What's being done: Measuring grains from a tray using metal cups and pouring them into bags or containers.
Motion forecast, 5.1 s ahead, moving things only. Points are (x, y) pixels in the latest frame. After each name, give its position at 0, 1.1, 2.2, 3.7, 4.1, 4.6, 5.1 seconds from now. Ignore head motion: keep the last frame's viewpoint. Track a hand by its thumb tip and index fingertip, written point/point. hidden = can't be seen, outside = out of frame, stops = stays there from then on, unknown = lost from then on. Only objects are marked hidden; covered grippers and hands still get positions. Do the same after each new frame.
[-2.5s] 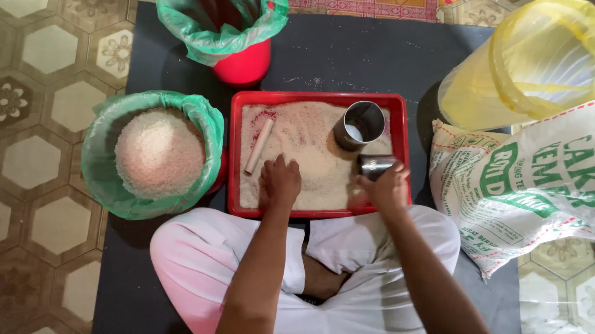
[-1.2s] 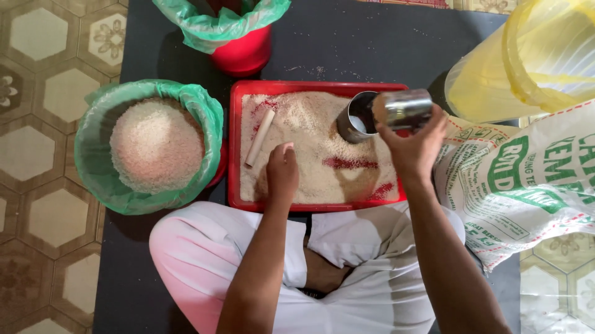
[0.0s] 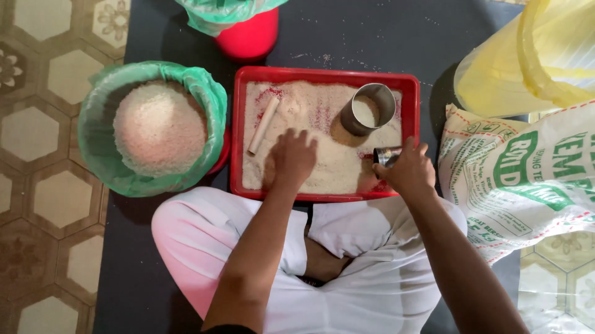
small steel cup: (389, 158) (327, 149) (410, 135) (331, 138) (334, 158) (337, 147) (332, 134)
large steel mug: (368, 109) (368, 109) (368, 109) (376, 138) (387, 126) (394, 120) (393, 111)
left hand: (316, 140)/(306, 135) (302, 125)/(312, 127) (304, 143)/(293, 128) (342, 158)/(319, 121) (337, 180)/(326, 139) (336, 166)/(328, 129) (309, 127)/(285, 105)
right hand: (375, 169)/(410, 145) (335, 151)/(342, 152) (387, 148)/(437, 128) (380, 150)/(371, 155) (387, 136)/(387, 144) (389, 130)/(396, 130) (376, 137)/(422, 120)

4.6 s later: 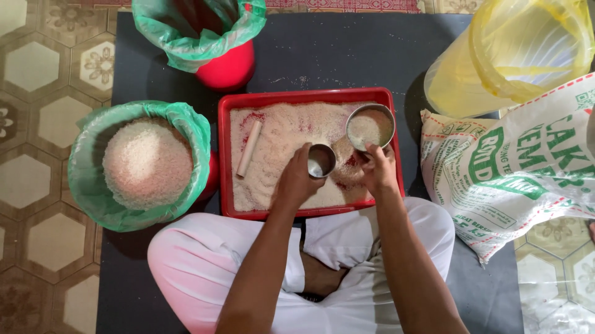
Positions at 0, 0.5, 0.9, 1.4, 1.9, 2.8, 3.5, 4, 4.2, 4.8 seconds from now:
small steel cup: (320, 161) (313, 148) stops
large steel mug: (370, 129) (366, 122) (367, 117) (362, 114) (359, 113) (359, 116) (366, 115) (371, 114) (371, 113) (369, 108)
white leveling stick: (249, 148) (249, 148) (248, 147) (235, 137) (229, 126) (251, 148) stops
left hand: (322, 179)/(309, 144) (290, 144)/(266, 126) (245, 157)/(242, 153) (246, 153)/(232, 148) (239, 143)/(229, 134) (260, 163)/(254, 145) stops
right hand: (367, 140)/(374, 138) (355, 147)/(396, 127) (350, 143)/(408, 119) (349, 142)/(408, 112) (348, 143)/(404, 112) (347, 145)/(411, 111) (353, 144)/(420, 109) (356, 143)/(427, 104) (357, 144)/(427, 104) (357, 141)/(428, 99)

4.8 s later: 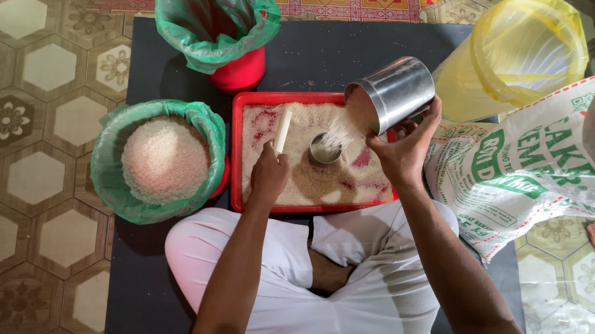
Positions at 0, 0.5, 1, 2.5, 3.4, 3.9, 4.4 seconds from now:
right hand: (371, 135)/(437, 94) (371, 134)/(439, 93) (372, 132)/(440, 90) (371, 129)/(442, 86) (372, 127)/(444, 85) stops

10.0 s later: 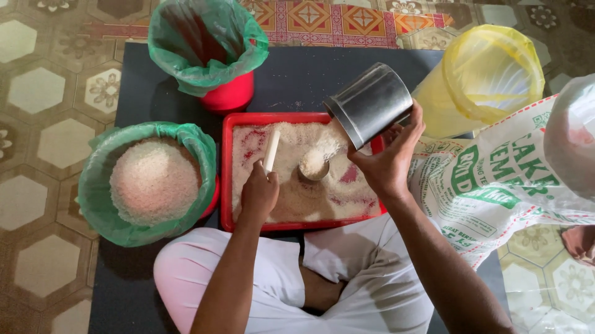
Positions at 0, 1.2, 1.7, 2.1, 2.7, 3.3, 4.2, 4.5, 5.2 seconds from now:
large steel mug: (369, 105) (363, 106) (358, 110) (366, 124) (383, 143) (384, 140) (389, 143) (387, 141) (381, 142)
white leveling stick: (270, 156) (270, 154) (270, 154) (269, 153) (300, 160) (318, 169) (291, 180) (279, 176) hidden
left hand: (271, 177)/(263, 165) (270, 176)/(262, 163) (271, 175)/(262, 163) (269, 174)/(261, 160) (297, 182)/(293, 159) (308, 191)/(312, 167) (293, 205)/(286, 181) (300, 198)/(274, 175) (319, 177)/(292, 151)
right hand: (351, 144)/(416, 100) (350, 147)/(412, 101) (348, 152)/(405, 105) (349, 157)/(405, 121) (372, 154)/(377, 157) (368, 153)/(374, 158) stops

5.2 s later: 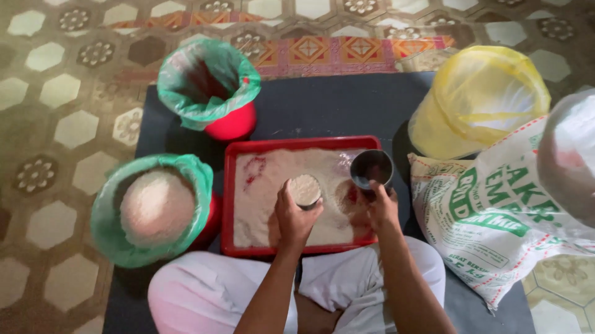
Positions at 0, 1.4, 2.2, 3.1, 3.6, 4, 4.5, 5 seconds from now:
small steel cup: (304, 192) (171, 192) (163, 196) (168, 191) (175, 189) (166, 195) (174, 194) (185, 196)
large steel mug: (371, 171) (351, 180) (351, 189) (335, 186) (335, 186) (335, 186) (335, 186) (370, 188)
white bucket with yellow liner: (478, 102) (478, 102) (478, 102) (398, 64) (290, 74) (255, 78) (275, 78) (275, 78)
left hand: (320, 204)/(291, 179) (150, 178)/(136, 201) (142, 197)/(147, 195) (149, 199)/(154, 191) (153, 186)/(144, 187) (141, 189)/(146, 190) (145, 189)/(150, 190) (161, 202)/(166, 187)
right hand: (372, 177)/(376, 184) (363, 181)/(363, 186) (369, 185)/(376, 195) (404, 90)/(409, 89) (304, 106)/(304, 97) (270, 119)/(267, 95) (356, 211)/(364, 187) (366, 204)/(368, 196)

